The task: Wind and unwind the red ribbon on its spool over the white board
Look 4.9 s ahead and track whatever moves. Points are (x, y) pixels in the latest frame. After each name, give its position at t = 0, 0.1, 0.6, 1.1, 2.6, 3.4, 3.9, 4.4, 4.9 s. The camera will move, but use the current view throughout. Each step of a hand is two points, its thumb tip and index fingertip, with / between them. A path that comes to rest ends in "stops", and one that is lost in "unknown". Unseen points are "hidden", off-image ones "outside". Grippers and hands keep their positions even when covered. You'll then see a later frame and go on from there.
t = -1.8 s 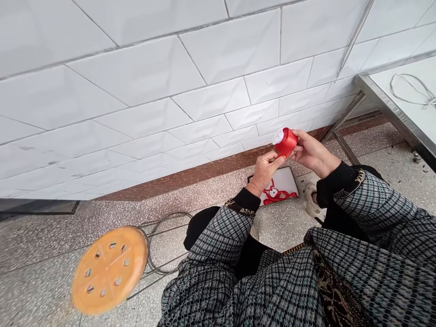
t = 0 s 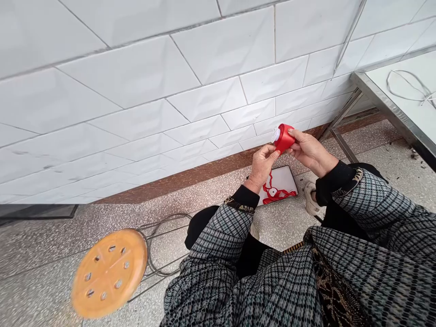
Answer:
red ribbon spool: (284, 137) (284, 137) (285, 135) (282, 127) (263, 133) (304, 112) (337, 104) (327, 99) (272, 117)
left hand: (281, 151)/(278, 154) (281, 151)/(278, 152) (285, 151)/(280, 151) (283, 143)/(278, 144) (256, 145)/(257, 150) (269, 192)/(263, 204) unknown
right hand: (283, 128)/(291, 136) (283, 129)/(292, 137) (281, 127)/(290, 136) (278, 132)/(279, 135) (261, 132)/(261, 136) (304, 104)/(304, 112) (342, 94)/(341, 105) (326, 95)/(322, 105) (268, 127)/(275, 132)

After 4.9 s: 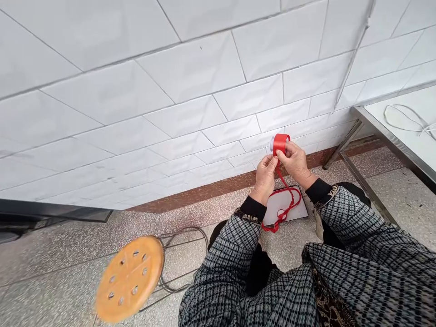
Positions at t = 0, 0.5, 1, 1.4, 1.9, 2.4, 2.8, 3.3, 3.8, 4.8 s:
red ribbon spool: (280, 144) (273, 148) (279, 154) (280, 158) (285, 164) (286, 154) (294, 151) (291, 164) (294, 155) (288, 162)
left hand: (278, 156)/(277, 158) (274, 158)/(272, 160) (279, 161)/(276, 168) (282, 164)/(275, 171) (292, 175)/(280, 154) (290, 159)/(282, 159) (290, 165)/(287, 172) (297, 178)/(286, 154) (293, 164)/(287, 163) unknown
right hand: (277, 151)/(283, 156) (271, 152)/(272, 155) (282, 150)/(282, 151) (283, 152)/(283, 152) (286, 156)/(287, 158) (285, 153)/(287, 158) (296, 145)/(297, 150) (292, 156)/(295, 158) (292, 150)/(299, 159) (289, 156)/(292, 163)

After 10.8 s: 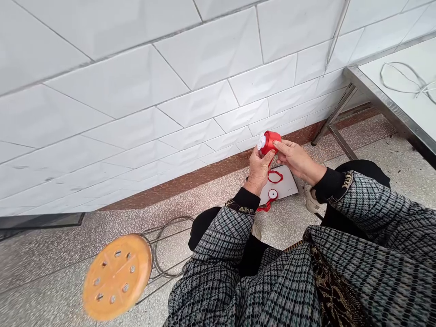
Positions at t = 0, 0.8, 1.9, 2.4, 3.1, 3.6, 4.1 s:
right hand: (268, 139)/(276, 148) (281, 136)/(281, 136) (277, 139)/(278, 142) (282, 135)/(281, 138) (276, 139)/(276, 140) (269, 141)/(274, 147) unknown

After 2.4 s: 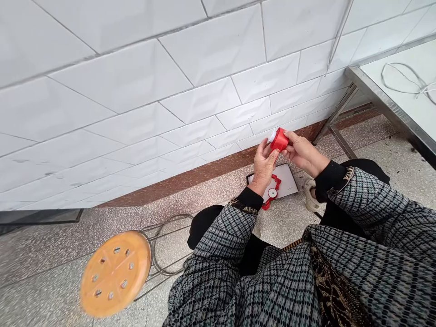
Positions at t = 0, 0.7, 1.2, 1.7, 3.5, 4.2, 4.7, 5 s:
red ribbon spool: (279, 140) (274, 144) (275, 142) (273, 146) (302, 111) (289, 117) (331, 102) (331, 98)
left hand: (279, 147)/(269, 136) (281, 152)/(272, 138) (280, 146)/(274, 144) (280, 151)/(270, 137) (248, 138)/(247, 133) (283, 138)/(286, 138) unknown
right hand: (283, 133)/(282, 135) (277, 137)/(277, 138) (270, 138)/(275, 145) unknown

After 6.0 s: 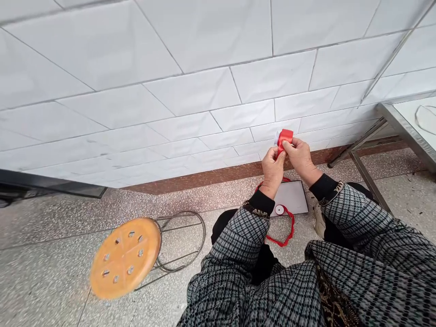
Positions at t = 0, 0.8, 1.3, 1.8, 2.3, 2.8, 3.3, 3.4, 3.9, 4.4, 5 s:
red ribbon spool: (285, 139) (295, 151) (301, 152) (302, 162) (314, 145) (307, 155) (307, 165) (306, 162) (310, 154) (301, 163) (296, 161)
left hand: (285, 150)/(284, 153) (295, 155)/(288, 163) (300, 161)/(290, 157) (305, 178)/(298, 148) (305, 161)/(299, 162) (304, 165)/(296, 150) (308, 181)/(300, 152) (306, 178)/(298, 150) (307, 166)/(300, 172) (304, 178)/(292, 151) (301, 168)/(294, 156)
right hand: (282, 142)/(284, 147) (298, 144)/(300, 145) (304, 147)/(306, 146) (305, 154)/(308, 156) (315, 137)/(320, 148) (312, 148)/(315, 147) (309, 156)/(311, 158) (309, 150)/(311, 156) (313, 147)/(314, 148) (303, 157)/(305, 156) (298, 155)/(301, 163)

